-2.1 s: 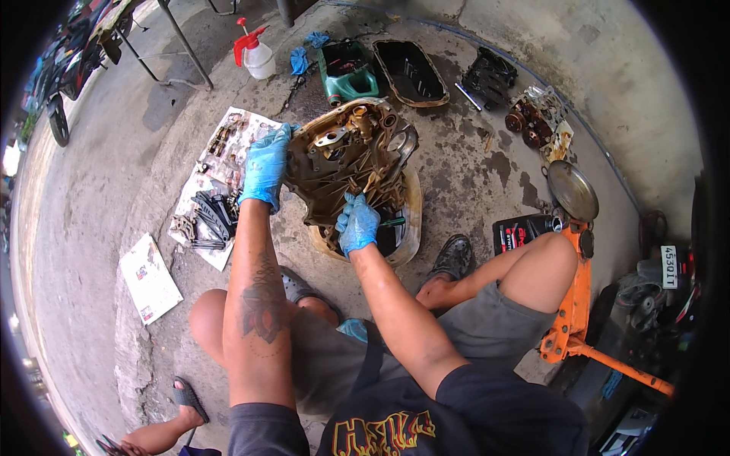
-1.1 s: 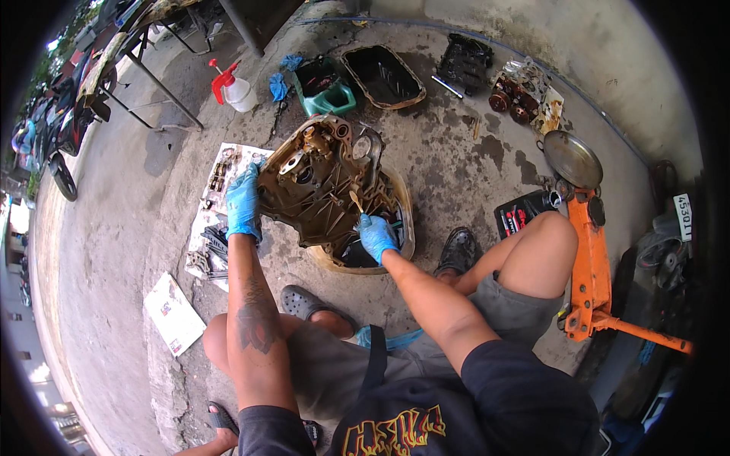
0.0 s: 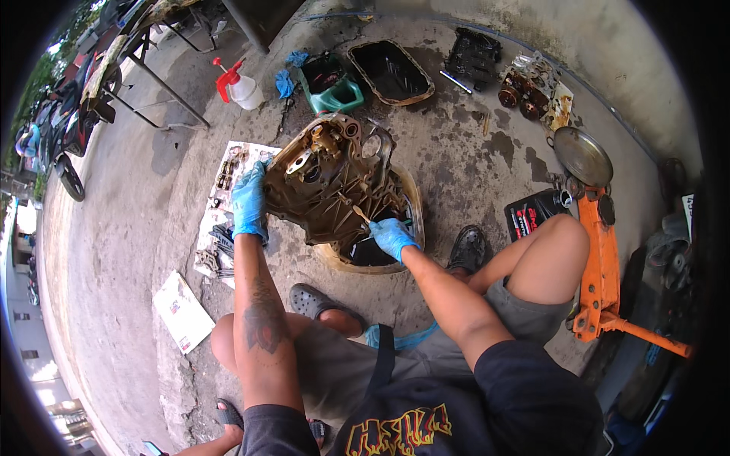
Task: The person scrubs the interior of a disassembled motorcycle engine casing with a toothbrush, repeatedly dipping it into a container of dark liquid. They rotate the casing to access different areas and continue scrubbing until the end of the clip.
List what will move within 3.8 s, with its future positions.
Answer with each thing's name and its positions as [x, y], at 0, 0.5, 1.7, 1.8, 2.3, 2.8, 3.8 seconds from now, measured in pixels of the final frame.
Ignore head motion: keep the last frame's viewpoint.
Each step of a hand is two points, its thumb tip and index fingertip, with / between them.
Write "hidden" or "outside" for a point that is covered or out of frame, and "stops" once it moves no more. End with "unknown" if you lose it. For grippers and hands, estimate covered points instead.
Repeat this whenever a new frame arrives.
toothbrush: [363, 217] [371, 213] [367, 193] [365, 199] [362, 194] [365, 205] [353, 207]
left hand: [257, 166]/[259, 164] [264, 167]/[266, 160] [274, 154]/[283, 157] [271, 155]/[279, 158] [267, 164]/[272, 159] [257, 168]/[260, 166] [255, 166]/[265, 174]
right hand: [373, 219]/[378, 228] [382, 221]/[387, 228] [376, 199]/[382, 214] [372, 204]/[379, 221] [367, 205]/[375, 222] [371, 214]/[378, 224] [363, 210]/[363, 225]

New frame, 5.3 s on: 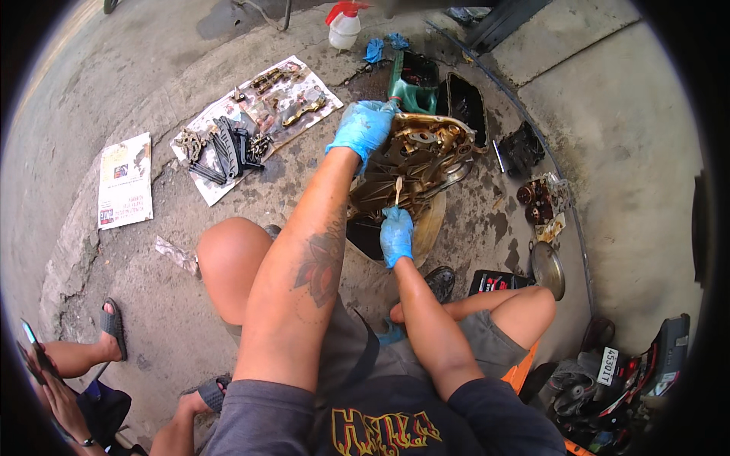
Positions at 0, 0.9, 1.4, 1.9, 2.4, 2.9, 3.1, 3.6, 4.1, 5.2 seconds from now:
toothbrush: [398, 194] [410, 186] [404, 184] [421, 199] [403, 182] [409, 177] [411, 183] [395, 189] [387, 225] hidden
right hand: [392, 209]/[388, 214] [419, 191]/[433, 200] [424, 193]/[430, 198] [433, 203]/[442, 206] [411, 178]/[424, 173] [426, 175]/[429, 176] [414, 194]/[421, 201] [390, 196]/[381, 196] [395, 232]/[392, 243] [385, 182]/[379, 179]

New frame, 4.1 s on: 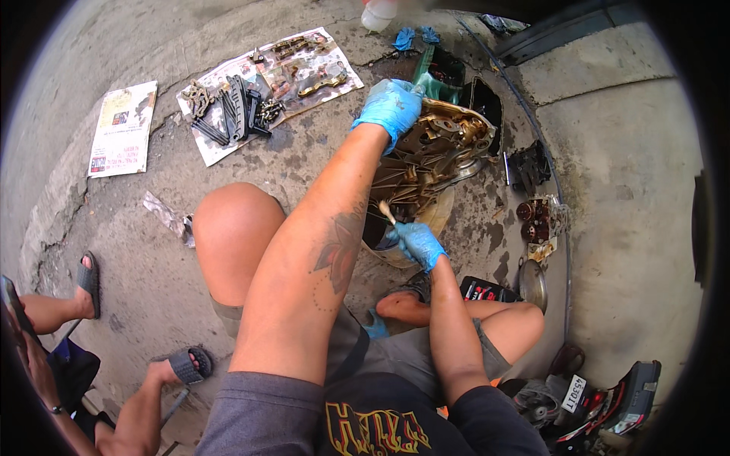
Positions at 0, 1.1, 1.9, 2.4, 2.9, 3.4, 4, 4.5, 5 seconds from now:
toothbrush: [389, 215] hidden hidden [400, 174] [380, 231] [407, 188] [410, 182] [413, 178] [406, 180]
right hand: [396, 224]/[391, 235] [397, 171]/[392, 167] [396, 177]/[388, 178] [397, 178]/[386, 181] [390, 242]/[392, 242] [407, 212]/[400, 208] [389, 168]/[384, 170] [410, 191]/[411, 200] [402, 193]/[402, 199]

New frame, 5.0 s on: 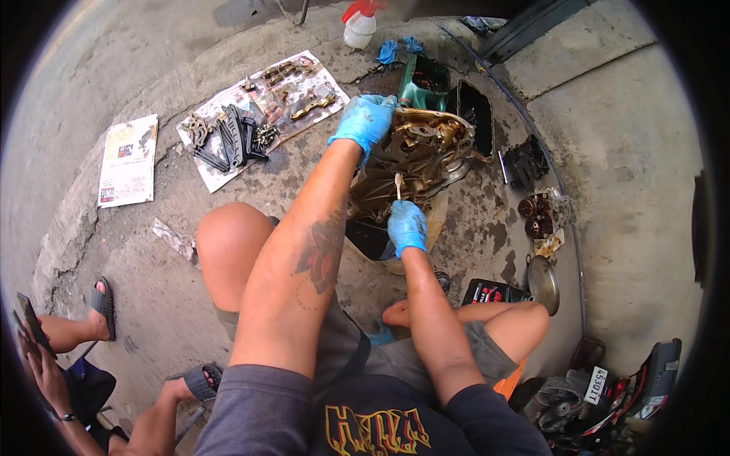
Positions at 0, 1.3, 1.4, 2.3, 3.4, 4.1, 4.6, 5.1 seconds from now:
toothbrush: [398, 189] [373, 198] [376, 196] [368, 205] [374, 183] [375, 183] [384, 221] [362, 236]
right hand: [395, 202]/[396, 209] [380, 208]/[374, 213] [383, 208]/[377, 213] [370, 217]/[366, 224] [375, 190]/[365, 200] [377, 189]/[367, 198] [393, 229]/[397, 234] [379, 242]/[378, 246]

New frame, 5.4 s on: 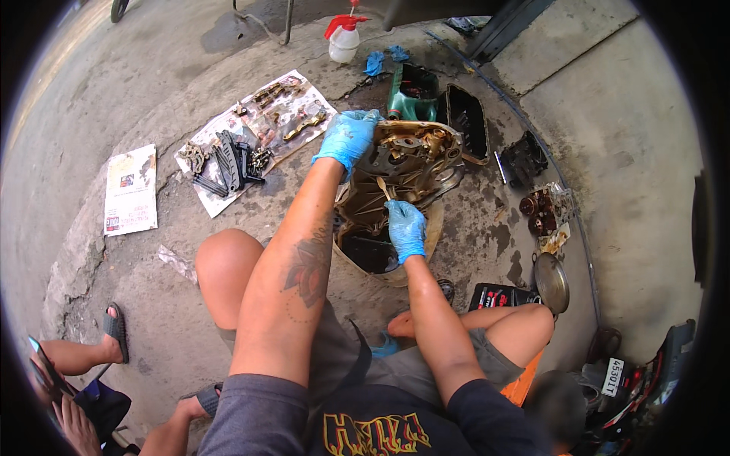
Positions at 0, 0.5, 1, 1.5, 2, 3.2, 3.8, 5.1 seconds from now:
toothbrush: [386, 193] [380, 191] [378, 189] [396, 206] [404, 197] [410, 190] [387, 232] [455, 198]
right hand: [390, 207]/[389, 209] [379, 205]/[374, 209] [382, 202]/[377, 208] [397, 219]/[393, 226] [401, 207]/[403, 214] [405, 207]/[403, 212] [395, 240]/[396, 242] [446, 206]/[438, 206]

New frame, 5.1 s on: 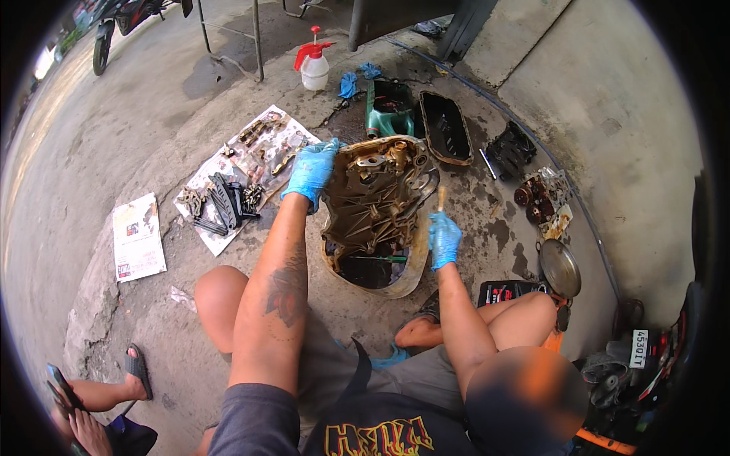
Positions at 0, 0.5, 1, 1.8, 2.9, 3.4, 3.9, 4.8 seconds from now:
toothbrush: [441, 203] [392, 173] [374, 165] [416, 156] [423, 150] [420, 157] [420, 166] [418, 163]
left hand: [335, 141]/[336, 149] [333, 141]/[335, 149] [342, 141]/[343, 151] [344, 145]/[344, 155] [347, 141]/[351, 148] [343, 140]/[346, 150] [343, 160]/[340, 155] [348, 149]/[348, 151]
right hand: [434, 213]/[426, 214] [389, 191]/[383, 196] [391, 167]/[406, 173] [429, 162]/[446, 170] [428, 164]/[426, 181] [425, 160]/[436, 173] [419, 183]/[421, 190] [430, 175]/[428, 180]

